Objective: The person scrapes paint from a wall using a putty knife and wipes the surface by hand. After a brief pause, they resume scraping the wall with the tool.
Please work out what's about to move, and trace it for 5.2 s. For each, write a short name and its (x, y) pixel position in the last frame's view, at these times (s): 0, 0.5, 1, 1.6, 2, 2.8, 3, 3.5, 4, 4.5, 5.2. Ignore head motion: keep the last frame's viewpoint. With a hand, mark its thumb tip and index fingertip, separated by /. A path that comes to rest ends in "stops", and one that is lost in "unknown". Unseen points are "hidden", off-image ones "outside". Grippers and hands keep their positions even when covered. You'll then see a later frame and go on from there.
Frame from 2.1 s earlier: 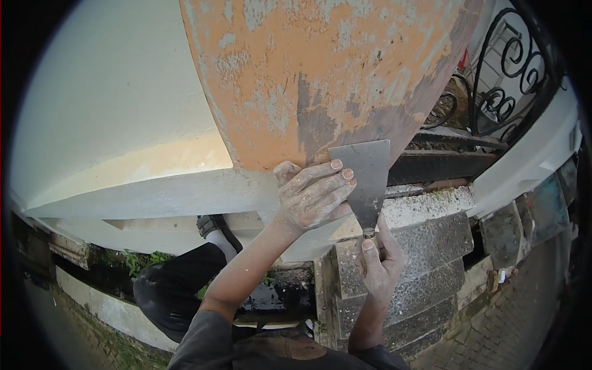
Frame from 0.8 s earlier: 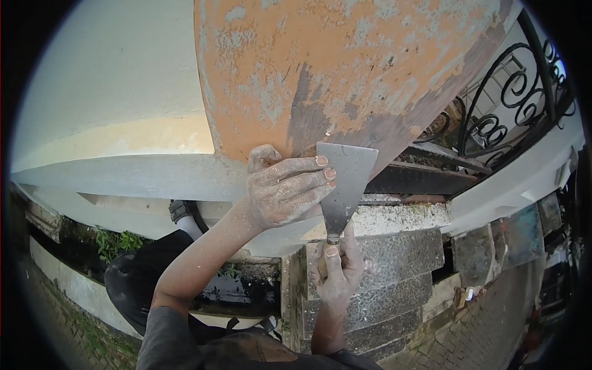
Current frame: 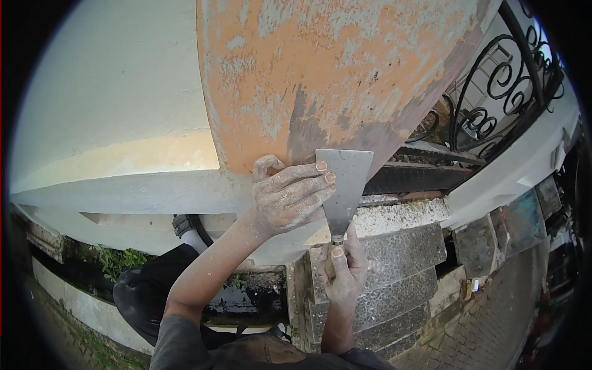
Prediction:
metal putty knife with wooden handle: (341, 201) (348, 190) (345, 195) (343, 201) (348, 192) (341, 190) (341, 194) (349, 185) (347, 180) (339, 192) (345, 179)
left hand: (328, 203)/(330, 188) (324, 189)/(337, 184) (320, 196)/(331, 191) (325, 196)/(335, 191) (335, 191)/(338, 183) (321, 193)/(329, 183) (322, 194)/(327, 185) (332, 187)/(336, 174) (328, 178)/(333, 168) (323, 188)/(328, 179) (325, 173)/(332, 168)
right hand: (336, 246)/(348, 218) (337, 239)/(348, 213) (335, 245)/(346, 219) (336, 245)/(350, 218) (338, 241)/(352, 214) (331, 242)/(346, 212) (329, 246)/(345, 216) (343, 241)/(355, 210) (336, 235)/(350, 207) (330, 244)/(348, 213) (333, 235)/(352, 205)

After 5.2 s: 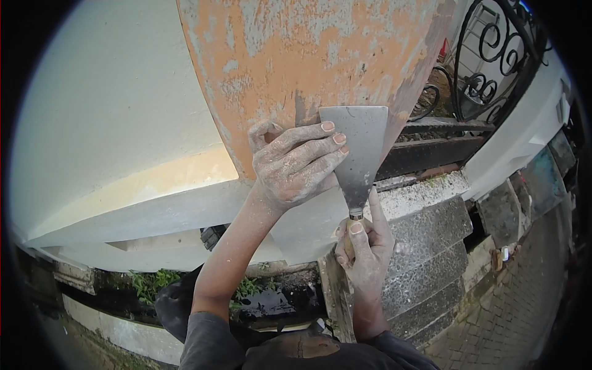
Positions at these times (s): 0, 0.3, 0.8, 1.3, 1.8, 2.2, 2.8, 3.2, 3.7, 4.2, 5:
metal putty knife with wooden handle: (355, 168) (352, 171) (342, 176) (339, 186) (341, 185) (340, 179) (344, 173) (410, 175) (383, 288) (405, 288) (393, 281)
left hand: (335, 166)/(340, 160) (329, 170)/(334, 165) (321, 174)/(327, 169) (323, 178)/(325, 174) (322, 183)/(326, 173) (319, 178)/(324, 173) (318, 171)/(326, 166) (291, 84)/(278, 17) (306, 265)/(307, 258) (380, 120)/(398, 66) (400, 145)/(431, 88)
right hand: (353, 223)/(366, 191) (351, 226)/(364, 193) (340, 232)/(353, 200) (337, 234)/(351, 202) (337, 242)/(351, 208) (334, 236)/(352, 204) (337, 232)/(351, 200) (394, 218)/(407, 194) (379, 309)/(385, 295) (397, 309)/(407, 295) (385, 306)/(395, 291)

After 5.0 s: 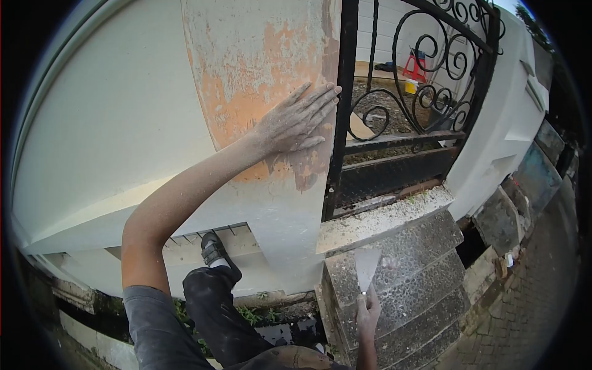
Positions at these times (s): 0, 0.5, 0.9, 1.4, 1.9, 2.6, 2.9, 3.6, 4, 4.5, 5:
metal putty knife with wooden handle: (365, 276) (353, 277) (351, 268) (167, 228) (159, 265) (156, 289) (187, 204) (332, 199) (311, 184) (305, 178) (305, 178)
left hand: (325, 145)/(338, 102) (311, 178)/(327, 149) (303, 259)/(304, 251) (186, 237)/(203, 238) (226, 348)/(229, 349) (168, 294)/(171, 292) (195, 211)/(215, 207) (292, 200)/(296, 188) (299, 194)/(304, 178) (296, 187)/(298, 169) (297, 182)/(296, 171)
right hand: (360, 299)/(369, 286) (349, 299)/(358, 285) (347, 294)/(356, 276) (257, 234)/(259, 177) (263, 81)/(282, 41) (263, 66)/(302, 20) (270, 208)/(273, 184) (328, 234)/(325, 222) (316, 218)/(312, 210) (309, 213)/(314, 196) (308, 216)/(314, 197)

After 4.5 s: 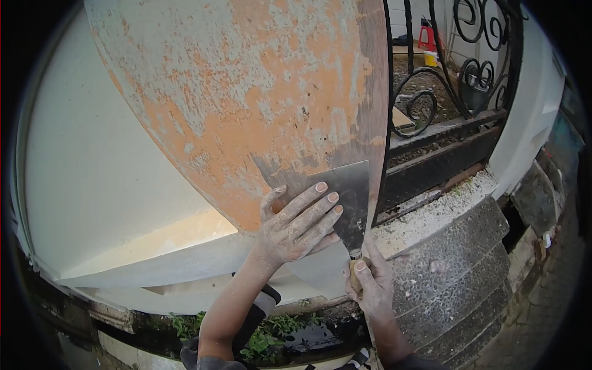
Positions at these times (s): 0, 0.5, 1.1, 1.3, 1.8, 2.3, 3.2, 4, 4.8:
metal putty knife with wooden handle: (349, 217) (349, 220) (345, 225) (345, 216) (345, 209) (344, 218) (337, 212) (338, 220) (329, 221)
left hand: (336, 234)/(338, 211) (339, 233)/(335, 214) (333, 228)/(332, 215) (329, 219)/(330, 210) (330, 224)/(330, 206) (323, 221)/(327, 211) (313, 220)/(317, 208) (316, 223)/(319, 213) (304, 225)/(310, 218)
right hand: (357, 264)/(361, 235) (357, 273)/(362, 240) (351, 272)/(358, 242) (352, 269)/(360, 236) (352, 267)/(361, 234) (349, 272)/(359, 241) (345, 271)/(356, 236) (343, 275)/(357, 242) (336, 274)/(350, 240)

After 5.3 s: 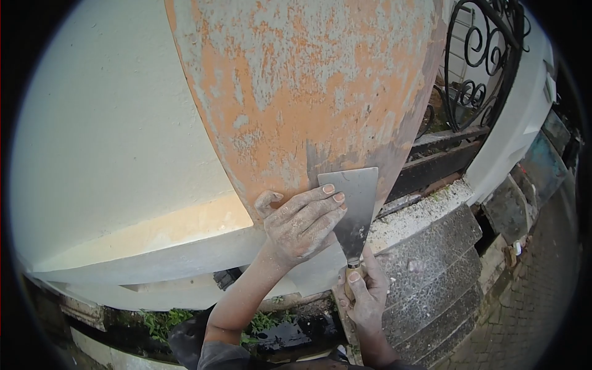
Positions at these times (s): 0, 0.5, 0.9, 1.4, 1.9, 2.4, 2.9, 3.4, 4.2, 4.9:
metal putty knife with wooden handle: (352, 224) (365, 222) (375, 201) (372, 208) (375, 210) (373, 198) (374, 194) (369, 208) (367, 208) (366, 200)
left hand: (330, 218)/(341, 213) (345, 215)/(354, 210) (355, 196)/(364, 190) (351, 205)/(361, 199) (356, 204)/(365, 198) (351, 192)/(362, 188) (350, 189)/(360, 186) (346, 198)/(356, 196) (342, 204)/(352, 199) (339, 195)/(350, 191)
right hand: (351, 276)/(361, 244) (364, 269)/(372, 239) (372, 256)/(381, 223) (373, 256)/(381, 225) (375, 263)/(382, 230) (373, 256)/(383, 221) (371, 256)/(382, 221) (367, 262)/(378, 229) (368, 263)/(381, 227) (367, 260)/(381, 222)

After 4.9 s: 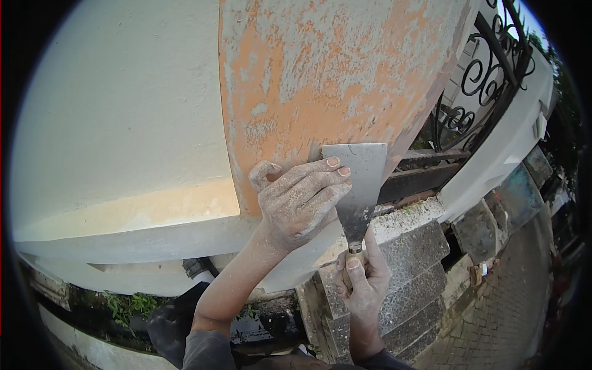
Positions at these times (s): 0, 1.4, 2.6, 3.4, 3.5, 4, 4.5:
metal putty knife with wooden handle: (355, 203) (352, 198) (362, 209) (363, 200) (358, 214) (359, 205) (357, 196)
left hand: (332, 194)/(343, 192) (327, 196)/(337, 192) (347, 203)/(355, 194) (349, 208)/(359, 193) (344, 215)/(355, 200) (346, 213)/(358, 192) (341, 211)/(354, 188)

